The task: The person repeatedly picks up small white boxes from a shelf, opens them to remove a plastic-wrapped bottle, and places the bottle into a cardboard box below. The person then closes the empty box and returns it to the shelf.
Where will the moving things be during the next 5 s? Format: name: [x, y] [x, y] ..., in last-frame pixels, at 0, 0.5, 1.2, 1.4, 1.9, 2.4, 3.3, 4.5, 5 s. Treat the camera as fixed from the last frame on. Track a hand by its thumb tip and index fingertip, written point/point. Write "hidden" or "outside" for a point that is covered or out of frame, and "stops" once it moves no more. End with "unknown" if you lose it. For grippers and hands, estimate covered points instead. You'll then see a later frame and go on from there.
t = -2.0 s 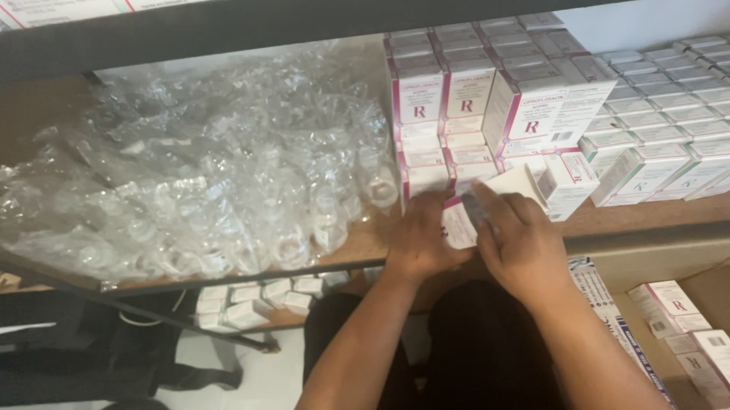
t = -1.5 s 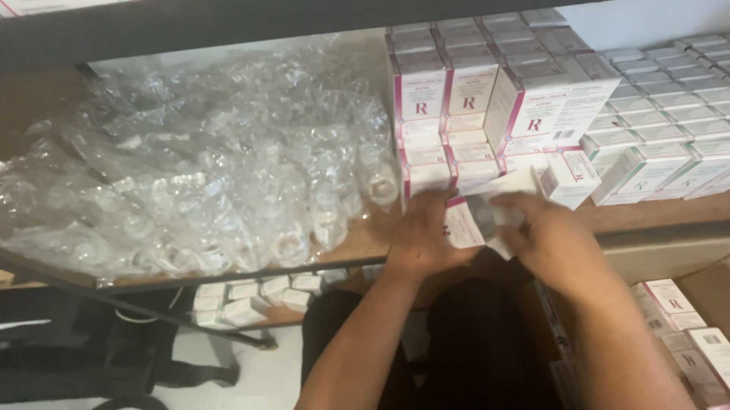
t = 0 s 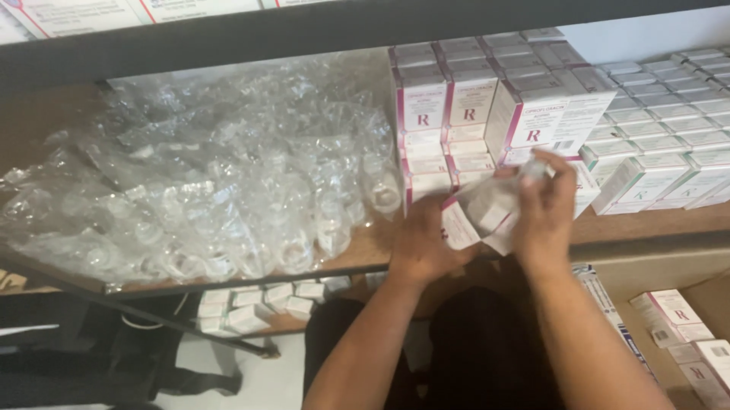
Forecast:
white and pink medicine box: [468, 222] [463, 225] [472, 239] [474, 237] [471, 233] [469, 235] [463, 225] [461, 209] [456, 212]
clear plastic labelled bottle: [502, 199] [485, 181] [455, 219] [457, 221] [467, 214] [481, 204] [485, 215] hidden hidden
left hand: [479, 243]/[448, 196] [478, 246]/[446, 195] [478, 240]/[464, 202] [478, 247]/[462, 202] [476, 243]/[471, 206] [476, 253]/[444, 197] [472, 252]/[438, 201] [460, 234]/[440, 206] [455, 230]/[444, 209]
right hand: [523, 178]/[536, 158] [509, 149]/[526, 135] [470, 198]/[486, 177] [474, 197]/[480, 180] [493, 190]/[500, 181] [511, 186]/[516, 179] [467, 217]/[497, 199] [472, 228]/[463, 231] [460, 230]/[489, 195]

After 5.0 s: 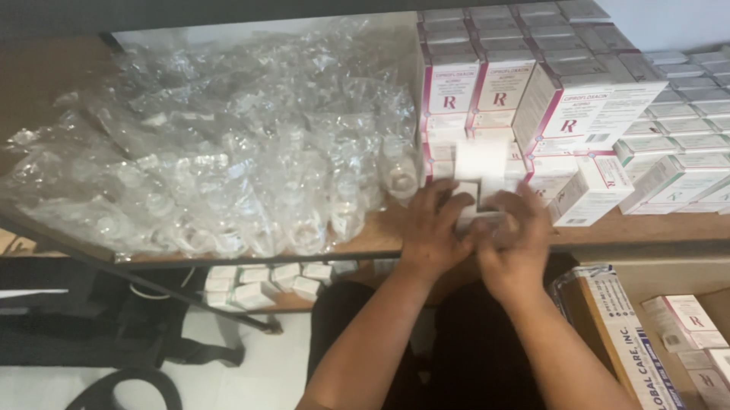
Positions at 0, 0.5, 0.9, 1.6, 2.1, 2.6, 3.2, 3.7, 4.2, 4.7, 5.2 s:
white and pink medicine box: [481, 203] [479, 202] [479, 207] [495, 203] [517, 113] [511, 110] stops
white and pink medicine box: hidden hidden hidden hidden hidden hidden hidden hidden hidden outside [667, 249]
left hand: [477, 221]/[467, 199] [483, 220]/[462, 188] [482, 222]/[466, 189] [483, 228]/[478, 197] [499, 140]/[504, 80] [516, 146]/[498, 132] [611, 175]/[601, 161] outside outside outside [656, 308]/[659, 210]
right hand: [483, 222]/[520, 187] [499, 178]/[496, 159] [491, 213]/[488, 203] [494, 235]/[511, 203] [522, 152]/[544, 100] [551, 172]/[560, 149] [586, 184]/[590, 160] outside outside outside/[723, 393] [658, 251]/[686, 228]

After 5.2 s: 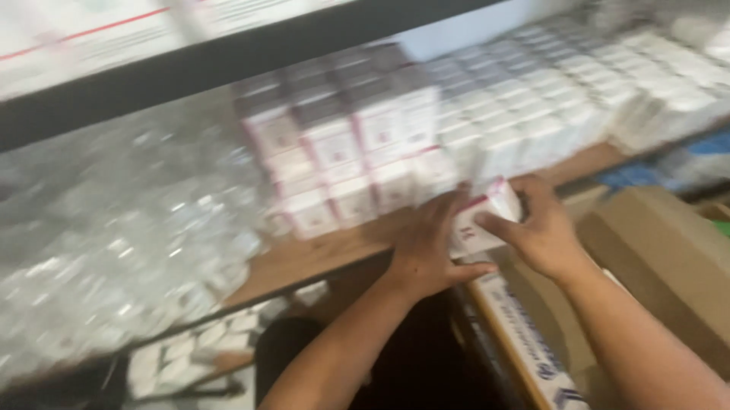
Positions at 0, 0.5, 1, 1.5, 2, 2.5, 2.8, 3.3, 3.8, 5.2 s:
white and pink medicine box: [485, 219] [338, 234] [336, 236] [347, 229] [341, 233] [344, 236] [349, 237] [340, 239] [346, 219] [355, 241]
clear plastic labelled bottle: hidden hidden hidden hidden hidden hidden hidden [341, 220] [321, 240] [331, 235]
left hand: [489, 270]/[465, 190] [355, 252]/[315, 215] [353, 250]/[316, 216] [354, 255]/[317, 217] [352, 258]/[309, 223] [357, 260]/[319, 218] [359, 259]/[324, 218] [355, 257]/[314, 220] [352, 254]/[333, 225] [354, 260]/[331, 218]
right hand: [480, 222]/[499, 196] [342, 236]/[341, 202] [342, 244]/[342, 200] [386, 206]/[374, 170] [367, 249]/[356, 244] [352, 237]/[341, 209] [362, 240]/[351, 224] [353, 206]/[349, 186] [339, 220]/[334, 203] [353, 209]/[352, 208]

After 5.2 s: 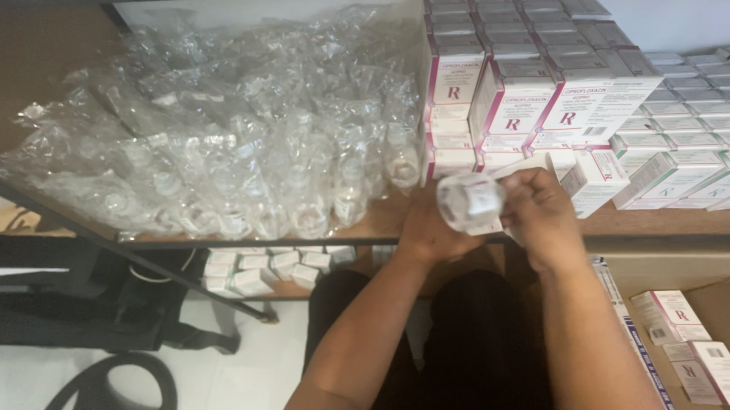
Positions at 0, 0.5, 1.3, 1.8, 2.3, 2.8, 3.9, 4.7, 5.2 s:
white and pink medicine box: [493, 216] [486, 206] [482, 207] [485, 202] [483, 199] [478, 185] [460, 185] [461, 198] [462, 193]
clear plastic labelled bottle: [473, 202] [580, 167] [522, 188] [506, 187] [491, 185] [476, 183] hidden hidden hidden
left hand: [485, 235]/[473, 185] [481, 235]/[465, 179] [489, 233]/[466, 180] [484, 228]/[465, 179] [482, 227]/[457, 178] [474, 212]/[445, 177] [449, 193]/[432, 170] [444, 192]/[443, 183] [438, 208]/[418, 189]
right hand: [512, 181]/[507, 181] [558, 175]/[537, 174] [556, 171]/[570, 161] [493, 199]/[513, 187] [484, 221]/[494, 203] [492, 209]/[486, 203] [473, 172]/[477, 156] [479, 196]/[469, 187] [489, 219]/[495, 201]

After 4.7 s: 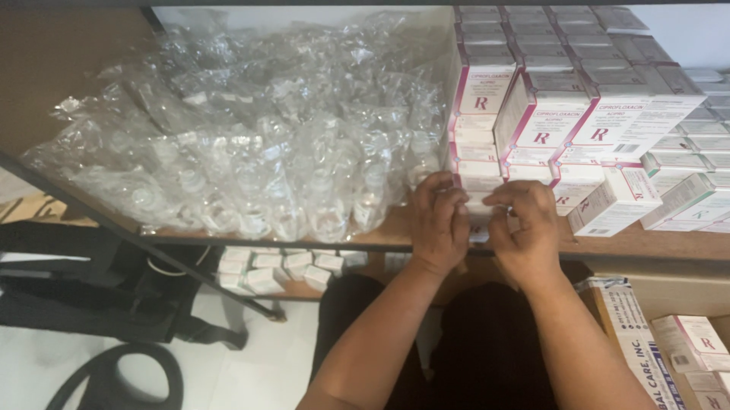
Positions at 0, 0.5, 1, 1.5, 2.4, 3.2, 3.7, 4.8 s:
white and pink medicine box: [479, 212] [480, 206] [497, 121] [491, 117] stops
left hand: [463, 205]/[463, 197] [456, 220]/[437, 201] [478, 151]/[453, 128] [500, 179]/[490, 166] [485, 204]/[476, 207] [484, 203]/[473, 206] stops
right hand: [499, 212]/[490, 202] [507, 234]/[514, 217] [507, 160]/[537, 137] [495, 198]/[500, 182] [481, 218]/[486, 213] [482, 213]/[487, 211] [484, 215]/[496, 221] [485, 207]/[491, 212]

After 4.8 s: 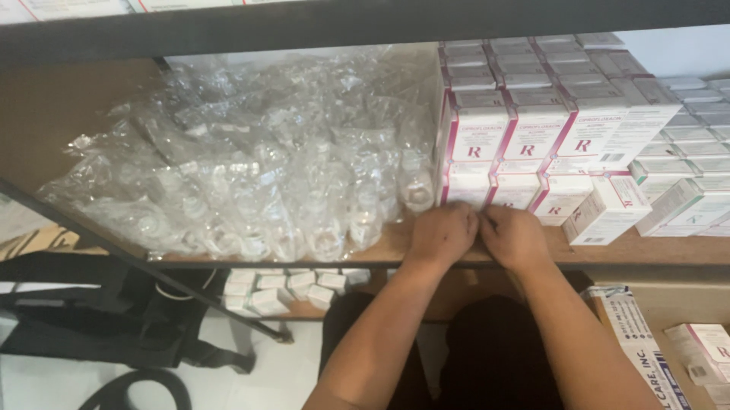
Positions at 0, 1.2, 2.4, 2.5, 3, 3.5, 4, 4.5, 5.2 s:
white and pink medicine box: hidden hidden outside outside [711, 401] outside [526, 218] [506, 241] [501, 234]
left hand: [474, 214]/[465, 222] outside [671, 409]/[670, 388] outside/[668, 388] outside/[714, 388] outside [506, 252]/[490, 194] [484, 258]/[473, 211] [467, 240]/[468, 213]
right hand: [480, 218]/[486, 222] outside outside outside outside outside [598, 234]/[595, 187] [539, 263]/[537, 220] [550, 239]/[535, 220]

